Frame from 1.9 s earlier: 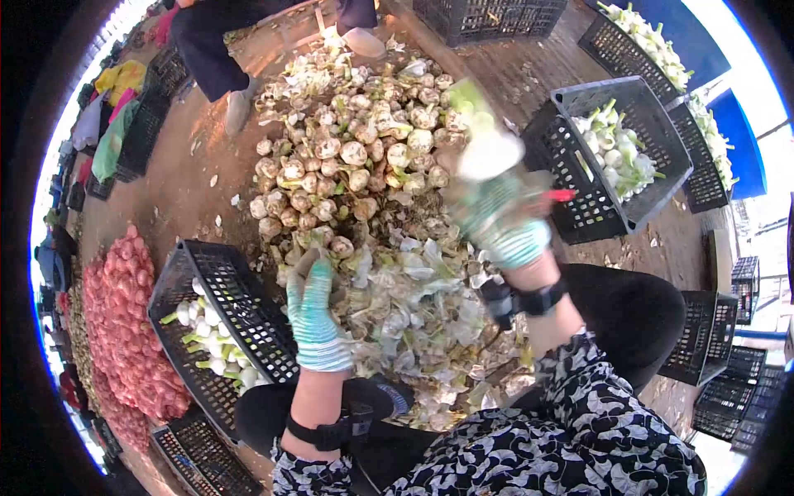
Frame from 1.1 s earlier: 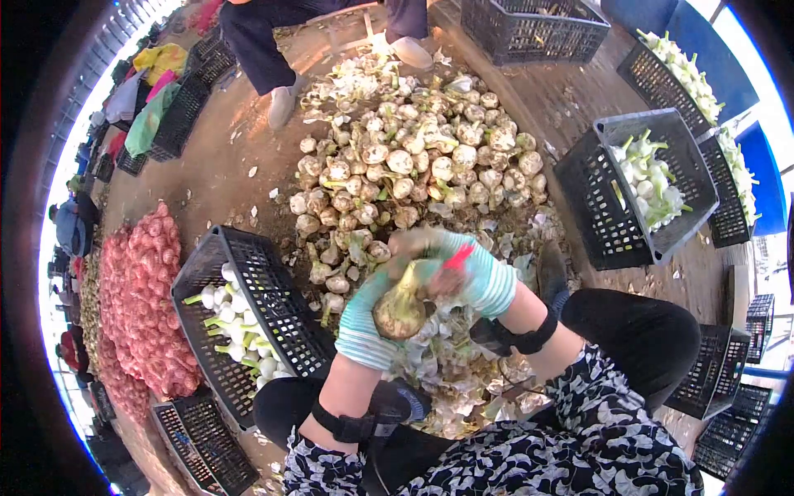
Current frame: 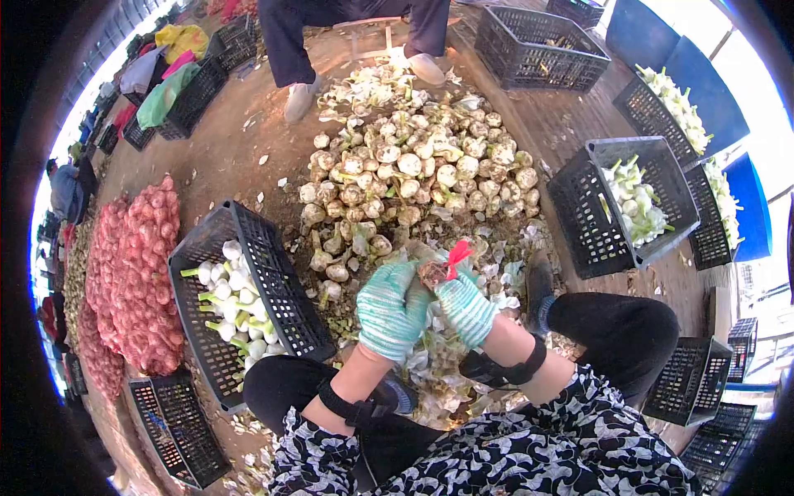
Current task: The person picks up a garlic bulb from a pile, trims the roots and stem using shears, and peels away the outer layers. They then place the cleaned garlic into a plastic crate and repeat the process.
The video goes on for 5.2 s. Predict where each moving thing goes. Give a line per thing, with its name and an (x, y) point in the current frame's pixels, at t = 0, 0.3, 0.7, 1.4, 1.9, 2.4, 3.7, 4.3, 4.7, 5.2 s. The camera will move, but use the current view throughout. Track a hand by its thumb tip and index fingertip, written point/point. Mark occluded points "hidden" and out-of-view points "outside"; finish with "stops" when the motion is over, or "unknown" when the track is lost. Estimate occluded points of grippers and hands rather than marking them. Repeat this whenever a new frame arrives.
small knife with red-wrapped handle: (447, 263) (439, 275) (450, 283) (458, 266) (471, 265) (455, 277) (450, 243) (457, 265) (456, 272) (449, 289)
garlic bulb with stem: (419, 288) (422, 286) (415, 282) (420, 260) (429, 259) (417, 252) (390, 273) (398, 291) (396, 290) (403, 296)
left hand: (417, 286)/(417, 270) (411, 273)/(415, 265) (383, 247)/(401, 246) (437, 284)/(404, 226) (452, 283)/(416, 229) (432, 270)/(410, 232) (376, 259)/(385, 234) (379, 262)/(386, 230) (379, 266)/(385, 241) (386, 267)/(388, 243)
right hand: (418, 278)/(412, 264) (433, 257)/(447, 228) (459, 244)/(444, 247) (450, 236)/(438, 230) (455, 253)/(449, 234) (447, 266)/(452, 243) (460, 219)/(450, 226) (440, 238)/(420, 249) (448, 244)/(436, 257) (429, 260)/(415, 269)

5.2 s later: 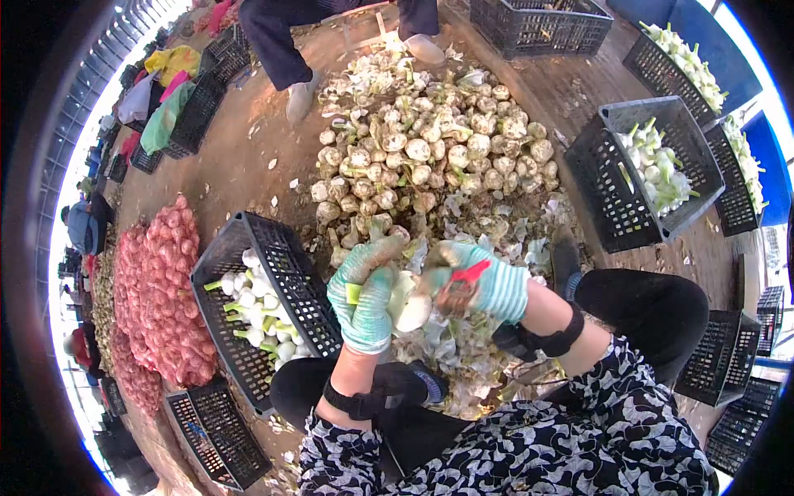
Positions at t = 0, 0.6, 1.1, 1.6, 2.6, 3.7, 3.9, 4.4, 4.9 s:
small knife with red-wrapped handle: (462, 285) (459, 266) (432, 305) (418, 298) (417, 276) (436, 248) (455, 238) (445, 243) (428, 263)
garlic bulb with stem: (408, 301) (385, 316) (373, 308) (374, 308) (246, 273) hidden hidden hidden hidden
garlic bulb with stem: hidden hidden hidden hidden hidden (374, 252) (387, 239) (392, 244) (387, 254)
left hand: (388, 273)/(389, 246) (356, 273)/(371, 252) (358, 250)/(386, 238) (369, 251)/(393, 239) (223, 263)/(202, 261) (340, 232)/(370, 220) (369, 246)/(362, 219) (403, 261)/(370, 222) (343, 236)/(385, 229)
right hand: (437, 257)/(424, 266) (474, 271)/(458, 258) (422, 320)/(396, 308) (409, 301)/(375, 273) (421, 280)/(420, 265) (425, 231)/(420, 204) (439, 220)/(421, 215) (443, 204)/(415, 216) (426, 239)/(415, 229)

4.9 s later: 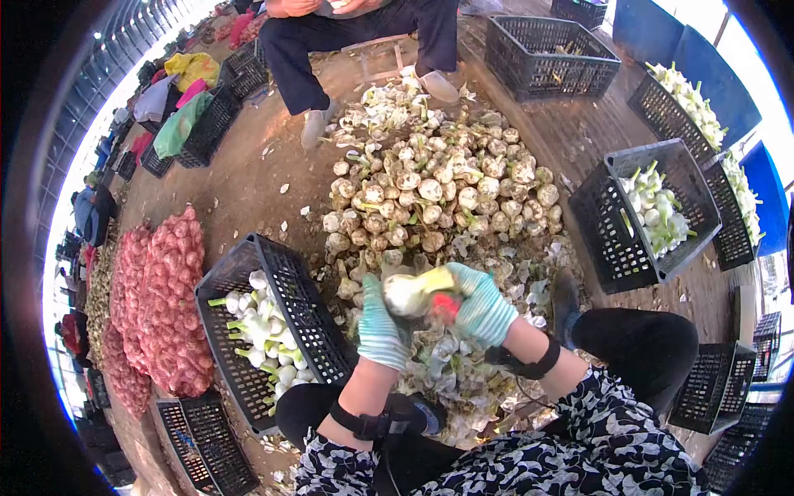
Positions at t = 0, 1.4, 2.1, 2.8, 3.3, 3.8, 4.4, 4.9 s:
small knife with red-wrapped handle: (444, 305) (481, 271) (466, 293) (441, 327) (417, 305) (388, 264) (460, 282) (446, 284)
garlic bulb with stem: (406, 294) (430, 305) (436, 302) (374, 312) hidden hidden hidden hidden
garlic bulb with long stem: hidden hidden hidden hidden hidden (372, 283) (412, 288) (406, 289)
left hand: (364, 274)/(403, 269) (439, 331)/(427, 281) (434, 319)/(424, 273) (350, 271)/(373, 249) (282, 297)/(228, 286) (325, 288)/(311, 273) (425, 308)/(392, 269) (417, 305)/(394, 264)
right hand: (445, 283)/(433, 272) (465, 255)/(458, 263) (454, 298)/(456, 281) (456, 326)/(444, 320) (428, 307)/(421, 297) (380, 271)/(368, 274) (449, 254)/(430, 251) (450, 252)/(426, 255)

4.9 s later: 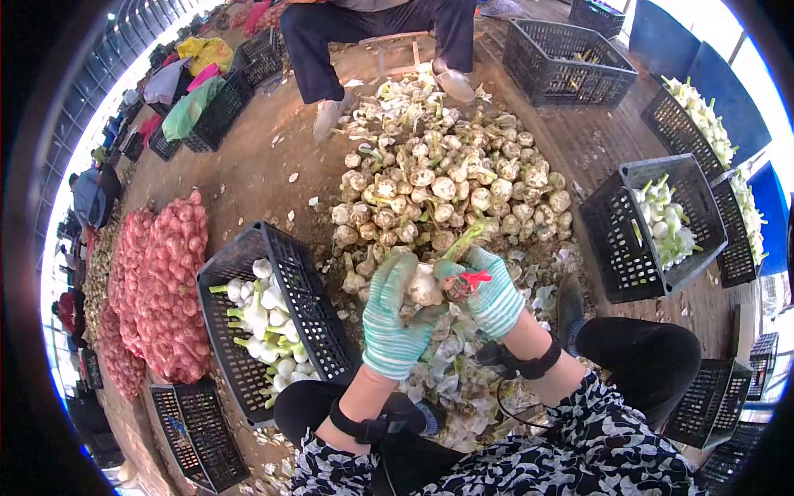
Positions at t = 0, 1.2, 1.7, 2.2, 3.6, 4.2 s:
small knife with red-wrapped handle: (464, 284) (514, 273) (480, 305) (494, 286) (494, 291) (502, 287)
garlic bulb with long stem: (423, 286) (454, 297) (435, 293) (443, 296) (447, 303) (457, 303)
left hand: (433, 304)/(414, 261) (440, 305)/(438, 263) (440, 305)/(428, 264) (449, 303)/(440, 267) (455, 314)/(442, 268) (462, 320)/(456, 272)
right hand: (469, 251)/(444, 253) (497, 264)/(475, 263) (490, 299)/(481, 283) (477, 273)/(464, 271) (479, 276)/(476, 275) (477, 281)/(467, 287)

